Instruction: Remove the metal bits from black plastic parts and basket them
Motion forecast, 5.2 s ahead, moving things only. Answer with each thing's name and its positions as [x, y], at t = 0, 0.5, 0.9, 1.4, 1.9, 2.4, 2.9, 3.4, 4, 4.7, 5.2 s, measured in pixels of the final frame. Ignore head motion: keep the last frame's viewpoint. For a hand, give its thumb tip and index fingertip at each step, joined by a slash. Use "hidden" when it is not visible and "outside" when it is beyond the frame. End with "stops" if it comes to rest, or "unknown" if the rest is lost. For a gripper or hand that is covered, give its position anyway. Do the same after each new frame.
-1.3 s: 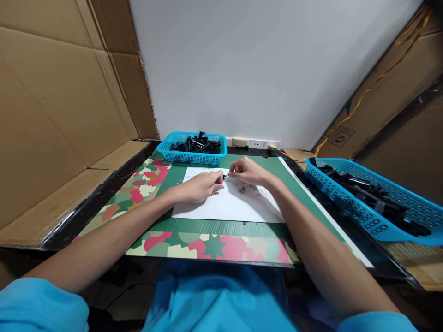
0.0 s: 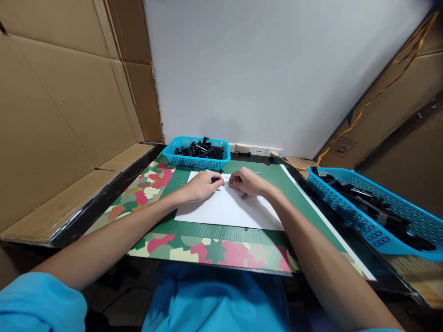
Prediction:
black plastic part: [217, 178] [216, 179] [217, 174] [217, 168] [221, 169] [230, 186] [230, 186] [229, 186] [229, 186] [225, 185] [225, 184]
left hand: [222, 182]/[225, 187] [222, 182]/[225, 187] [224, 175]/[223, 183] [223, 171]/[221, 179] [225, 172]/[220, 181] [228, 178]/[227, 188] [230, 184]/[227, 192] [229, 181]/[225, 191] stops
right hand: [233, 185]/[232, 187] [232, 186]/[233, 186] [225, 173]/[226, 177] [224, 172]/[225, 175] [225, 171]/[226, 175] [236, 184]/[237, 185] [236, 186]/[236, 187] [236, 186]/[237, 187] [238, 173]/[239, 180] [230, 165]/[235, 173] [229, 167]/[234, 174]

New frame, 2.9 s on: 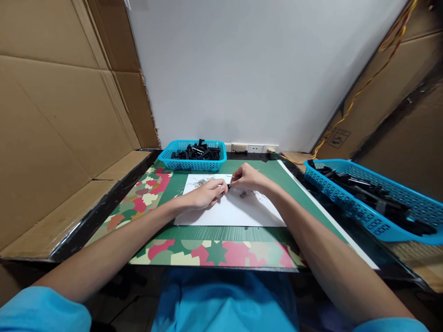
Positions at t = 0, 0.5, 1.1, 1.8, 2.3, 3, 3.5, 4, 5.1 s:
left hand: [228, 184]/[225, 192] [226, 182]/[223, 191] [225, 181]/[222, 190] [224, 182]/[218, 186] [224, 183]/[216, 188] [224, 183]/[216, 188] [223, 182]/[216, 188] [225, 183]/[219, 190] [227, 184]/[219, 193]
right hand: [234, 186]/[234, 187] [234, 185]/[235, 187] [235, 173]/[236, 179] [226, 165]/[232, 173] [226, 167]/[232, 174] [220, 169]/[229, 172] [220, 168]/[228, 173] [228, 165]/[231, 172] [233, 183]/[231, 187]

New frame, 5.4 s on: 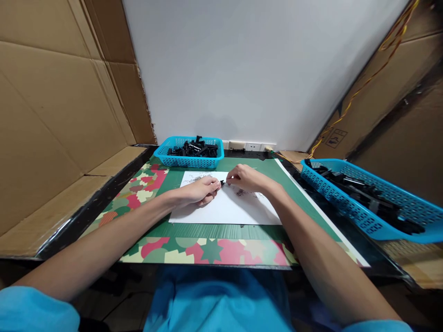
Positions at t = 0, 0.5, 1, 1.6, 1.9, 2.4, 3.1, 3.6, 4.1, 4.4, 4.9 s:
black plastic part: [221, 183] [222, 183] [221, 183] [218, 183] [218, 183] [219, 182] [219, 182] [219, 183] [215, 182] [214, 182] [211, 169]
left hand: [222, 181]/[216, 190] [222, 181]/[215, 190] [222, 182]/[214, 188] [222, 184]/[211, 186] [221, 186]/[211, 186] [220, 183]/[213, 187] [220, 184]/[212, 187] [221, 183]/[213, 188] [221, 178]/[215, 183] [221, 179]/[221, 183] [222, 170]/[220, 176]
right hand: [231, 181]/[228, 185] [236, 183]/[236, 186] [222, 168]/[231, 173] [229, 149]/[224, 163] [221, 170]/[218, 173] [223, 168]/[227, 178] [221, 166]/[225, 177] [225, 159]/[228, 173] [234, 187]/[234, 185] [234, 188]/[236, 189] [218, 169]/[223, 172]

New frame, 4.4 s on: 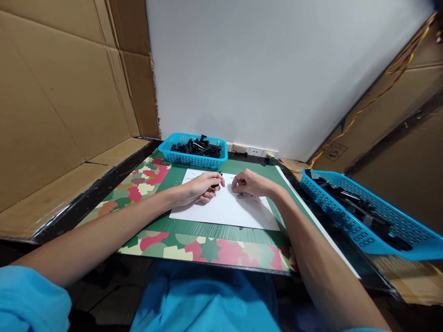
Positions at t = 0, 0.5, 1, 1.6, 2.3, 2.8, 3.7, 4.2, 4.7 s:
black plastic part: [217, 182] [216, 169] [215, 170] [216, 170] [216, 157] [214, 157] [215, 162] [215, 162] [216, 165]
left hand: [224, 180]/[223, 184] [226, 172]/[224, 177] [223, 173]/[218, 179] [222, 174]/[221, 181] [214, 168]/[216, 148] [214, 174]/[216, 147] [214, 177]/[219, 153] [216, 183]/[220, 157] [220, 176]/[222, 160]
right hand: [235, 190]/[236, 191] [224, 169]/[227, 173] [221, 175]/[224, 178] [225, 174]/[227, 178] [224, 166]/[221, 170] [221, 171]/[217, 171] [219, 174]/[216, 176] [218, 173]/[215, 176] [226, 171]/[222, 168]

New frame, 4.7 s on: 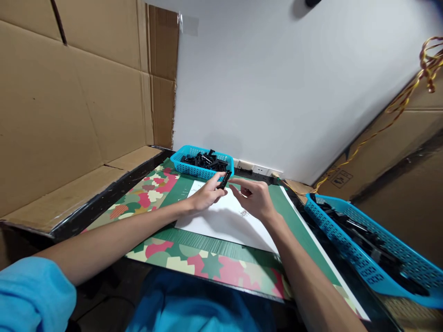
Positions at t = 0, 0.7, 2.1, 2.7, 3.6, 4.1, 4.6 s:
black plastic part: [224, 180] [224, 192] [226, 201] [225, 199] [232, 198] [249, 200] [356, 220]
left hand: [227, 191]/[230, 176] [223, 194]/[226, 189] [224, 204]/[222, 207] [221, 203]/[219, 207] [226, 201]/[227, 200] [239, 200]/[240, 195] [361, 242]/[351, 233]
right hand: [233, 186]/[229, 183] [234, 190]/[230, 196] [225, 183]/[228, 192] [225, 185]/[229, 194] [236, 178]/[235, 185] [243, 186]/[240, 192] [233, 190]/[231, 195]

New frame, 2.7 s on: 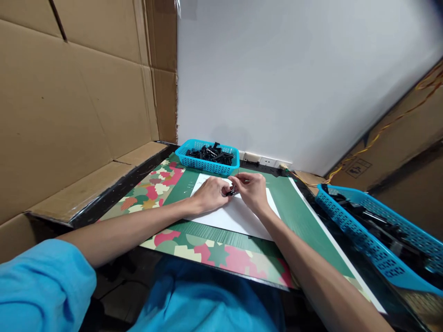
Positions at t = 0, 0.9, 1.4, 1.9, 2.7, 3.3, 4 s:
black plastic part: [230, 191] [237, 189] [255, 191] [374, 210] hidden hidden hidden
left hand: [227, 195]/[225, 199] [231, 193]/[232, 192] [244, 191]/[245, 187] [378, 233]/[367, 224] [318, 199]/[325, 201] [222, 159]/[220, 155] [237, 170]/[233, 170]
right hand: [230, 176]/[234, 186] [241, 169]/[240, 177] [248, 178]/[246, 184] [238, 182]/[236, 186] unknown

